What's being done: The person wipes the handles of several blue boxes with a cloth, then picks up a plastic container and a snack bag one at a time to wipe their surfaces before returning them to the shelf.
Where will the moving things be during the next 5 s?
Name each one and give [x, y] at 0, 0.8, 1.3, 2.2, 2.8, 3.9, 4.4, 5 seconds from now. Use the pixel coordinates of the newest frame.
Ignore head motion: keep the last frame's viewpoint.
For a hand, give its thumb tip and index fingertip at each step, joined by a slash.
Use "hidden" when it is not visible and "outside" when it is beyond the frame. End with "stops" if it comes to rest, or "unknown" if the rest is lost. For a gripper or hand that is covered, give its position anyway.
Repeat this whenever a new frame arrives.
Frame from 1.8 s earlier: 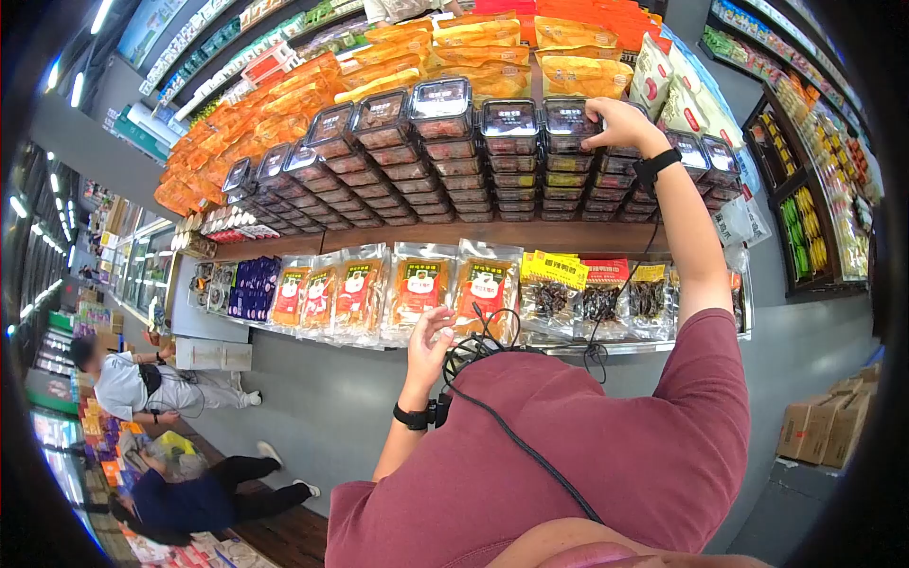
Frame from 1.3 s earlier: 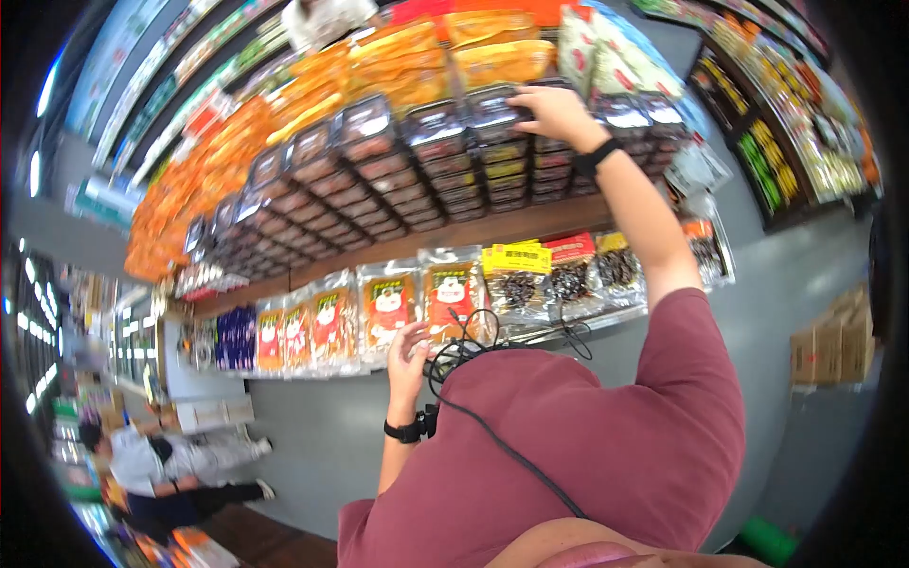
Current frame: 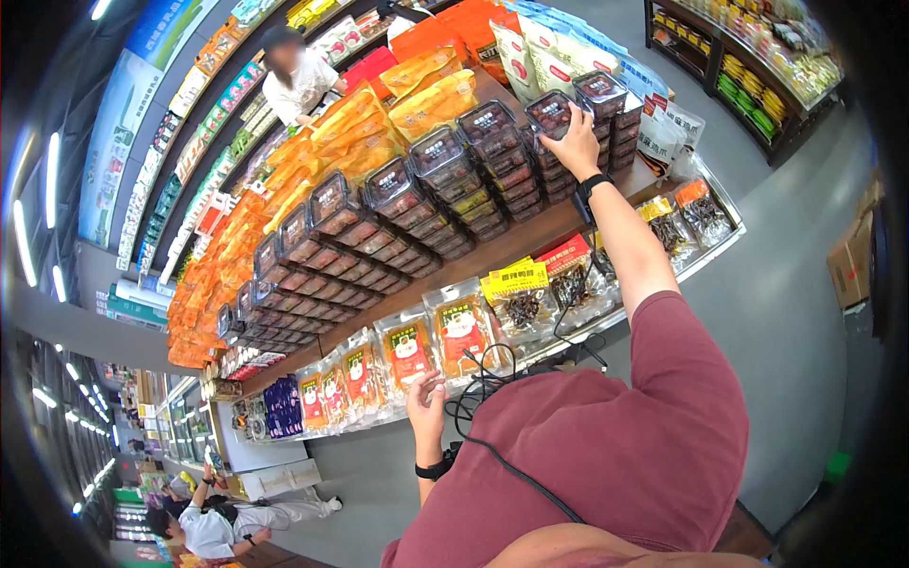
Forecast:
clear plastic container of dark dried fruit: [554, 116] [499, 295] [451, 335] [479, 341] [470, 344] [470, 360] [467, 365] [472, 382]
crumpled white cloth: hidden hidden [534, 313] [456, 355] [471, 376] [462, 381] [460, 370] [461, 384]
left hand: [438, 385]/[432, 372] [457, 349]/[451, 304] [439, 354]/[426, 326] [474, 372]/[446, 332] [460, 365]/[439, 332] [450, 370]/[449, 339] [448, 372]/[441, 340] [459, 391]/[450, 349]
right hand: [543, 135]/[571, 102] [514, 335]/[525, 266] [503, 334]/[502, 284] [471, 374]/[455, 355] [479, 384]/[470, 374] [470, 389]/[463, 383] [470, 378]/[461, 373] [471, 393]/[463, 382]

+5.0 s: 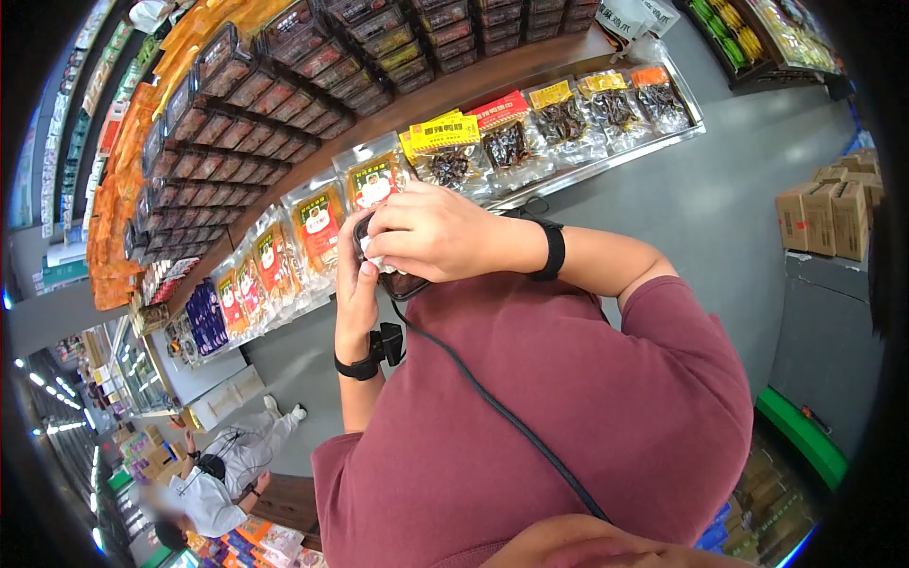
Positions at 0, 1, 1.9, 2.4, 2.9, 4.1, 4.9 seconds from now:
clear plastic container of dark dried fruit: [389, 248] [394, 240] [391, 231] [389, 230] [403, 238] [394, 208] [464, 96]
crumpled white cloth: [375, 254] [387, 260] [392, 258] [413, 228] [408, 212] [465, 153] hidden
left hand: [373, 264]/[360, 209] [379, 255]/[352, 215] [377, 246]/[353, 205] [365, 245]/[347, 205] [385, 244]/[358, 201] [363, 229]/[343, 195] [358, 210]/[322, 167]
right hand: [389, 265]/[378, 251] [394, 257]/[383, 246] [395, 258]/[391, 243] [412, 229]/[412, 214] [409, 210]/[404, 193] [462, 163]/[449, 149] [477, 121]/[486, 64]

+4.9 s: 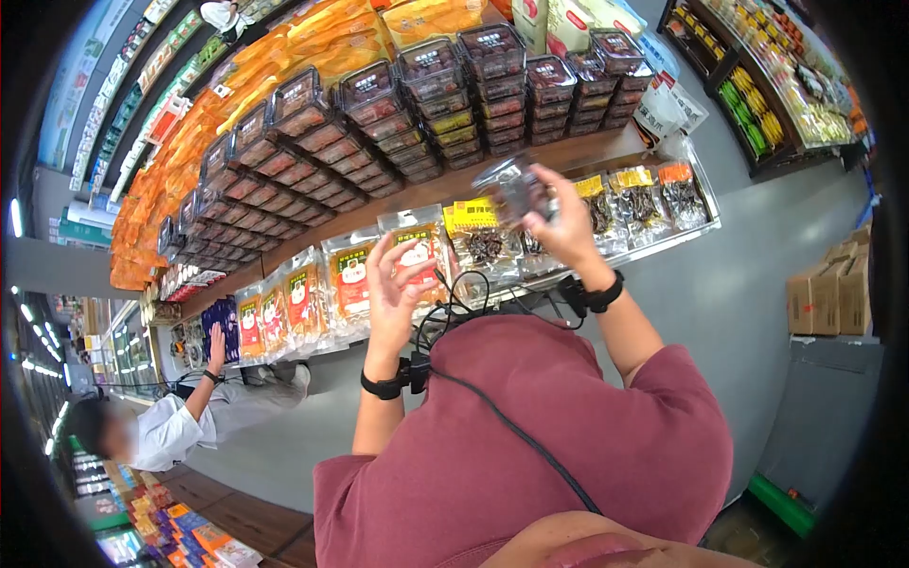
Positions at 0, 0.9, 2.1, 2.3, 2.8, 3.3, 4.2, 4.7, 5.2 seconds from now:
clear plastic container of dark dried fruit: [514, 192] [549, 51] [560, 56] stops
clear snack bag with yellow header: [480, 234] [480, 234] [480, 234] [480, 234] [480, 234] [472, 242] [280, 322] [277, 333] [295, 337]
crumpled white cloth: hidden hidden [544, 263] [530, 273] [519, 281] [516, 257] [368, 324] [289, 353] [291, 356]
left hand: [417, 283]/[387, 235] [330, 342]/[321, 331] [411, 299]/[392, 288] [420, 303]/[399, 286] [402, 313]/[391, 301] [376, 315]/[372, 304] [273, 347]/[274, 327] [271, 362]/[274, 343] [287, 364]/[290, 342]
right hand: [524, 220]/[538, 169] [533, 69]/[557, 45] [534, 266]/[539, 262] [519, 274]/[529, 276] [505, 261]/[505, 267] [505, 249]/[508, 244] [356, 306]/[347, 275] [291, 350]/[269, 343] [288, 349]/[273, 347]

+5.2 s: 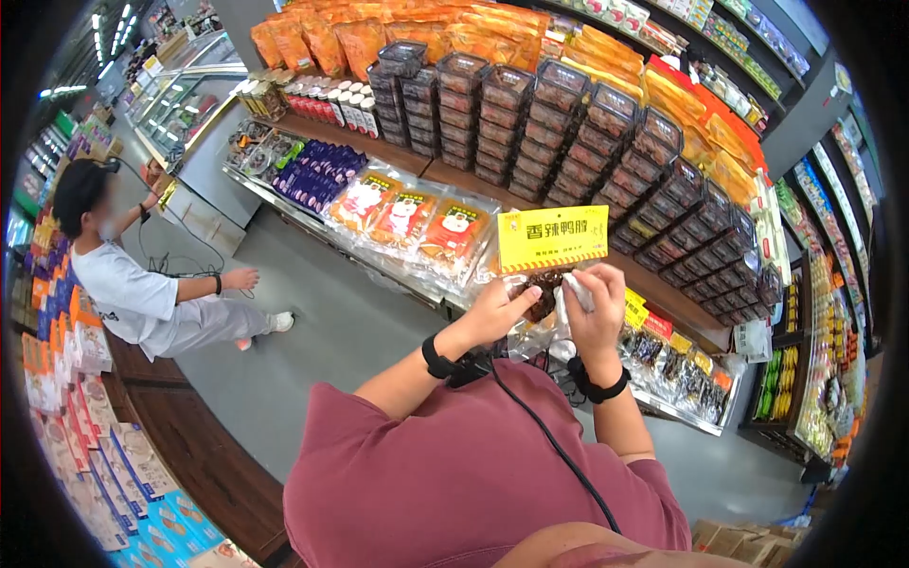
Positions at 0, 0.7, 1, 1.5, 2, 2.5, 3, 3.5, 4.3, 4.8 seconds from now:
clear snack bag with yellow header: [548, 275] [550, 265] [555, 268] [585, 286] [583, 281] [553, 285] [548, 276] [540, 283] [529, 282] [526, 288]
crumpled white cloth: [578, 294] [593, 287] [581, 287] [627, 308] [657, 325] [577, 306] [570, 308] [581, 307] [580, 300] [578, 314]
left hand: [538, 291]/[549, 275] [543, 299]/[549, 268] [555, 305]/[560, 281] [577, 311]/[583, 294] [559, 290]/[559, 268] [534, 270]/[574, 280] [519, 277]/[564, 290] [502, 288]/[558, 299] [482, 290]/[555, 278] [491, 285]/[552, 275]
right hand: [568, 284]/[578, 272] [581, 289]/[595, 264] [573, 298]/[586, 279] [619, 315]/[634, 304] [655, 321]/[663, 310] [569, 302]/[579, 285] [564, 304]/[577, 288] [575, 301]/[589, 287] [572, 298]/[587, 284] [568, 309]/[583, 292]

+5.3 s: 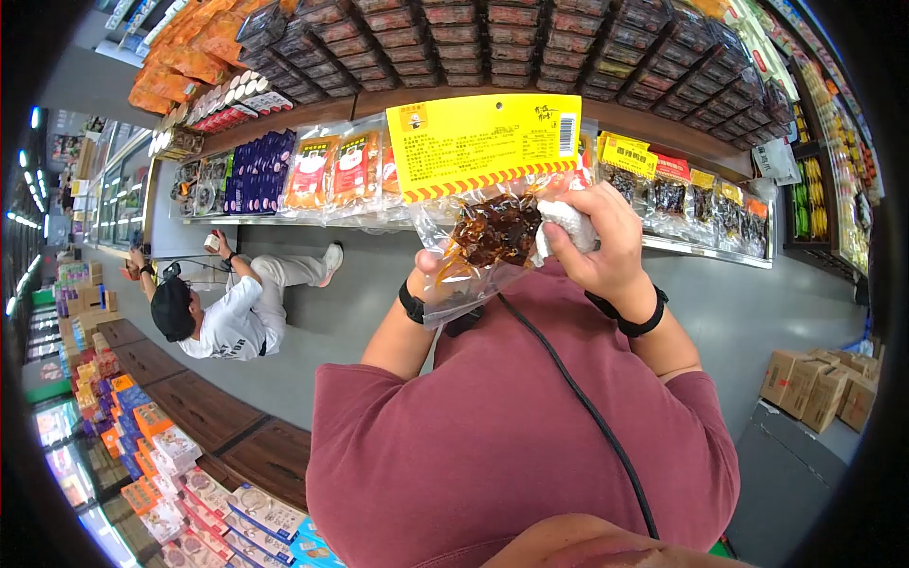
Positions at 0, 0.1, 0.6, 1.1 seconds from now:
left hand: [422, 258]/[514, 180] [422, 254]/[513, 180] [427, 249]/[512, 171] [450, 246]/[529, 165]

